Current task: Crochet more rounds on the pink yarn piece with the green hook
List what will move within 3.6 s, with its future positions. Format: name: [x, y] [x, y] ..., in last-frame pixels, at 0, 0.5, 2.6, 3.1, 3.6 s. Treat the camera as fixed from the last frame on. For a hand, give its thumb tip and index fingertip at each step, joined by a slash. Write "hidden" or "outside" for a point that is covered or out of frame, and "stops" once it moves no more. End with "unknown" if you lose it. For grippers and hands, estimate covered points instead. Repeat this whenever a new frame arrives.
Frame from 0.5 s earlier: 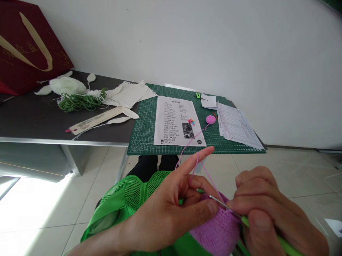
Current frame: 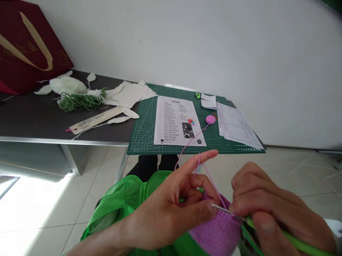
green crochet hook: [270, 230] [275, 239] [272, 240] [266, 227] [252, 209]
pink crocheted piece: [216, 228] [215, 228] [223, 218] [221, 218] [213, 191]
left hand: [232, 206]/[218, 154] [232, 206]/[219, 154] [245, 203]/[210, 149] [228, 195]/[212, 148] [226, 181]/[190, 136]
right hand: [250, 213]/[236, 221] [260, 223]/[235, 226] [278, 233]/[247, 227] [237, 189]/[229, 209] [239, 178]/[225, 196]

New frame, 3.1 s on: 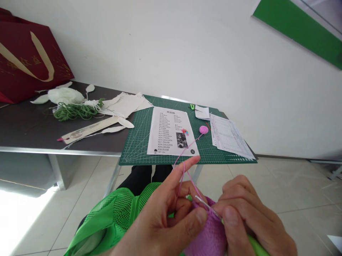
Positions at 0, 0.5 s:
green crochet hook: [247, 239] [236, 220]
pink crocheted piece: [206, 230] [200, 203]
left hand: [212, 206]/[201, 159] [212, 192]/[182, 147]
right hand: [222, 200]/[214, 221] [225, 189]/[211, 208]

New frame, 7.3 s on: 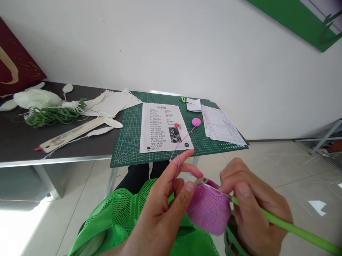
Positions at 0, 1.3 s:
left hand: [194, 177]/[196, 153] [182, 166]/[163, 134]

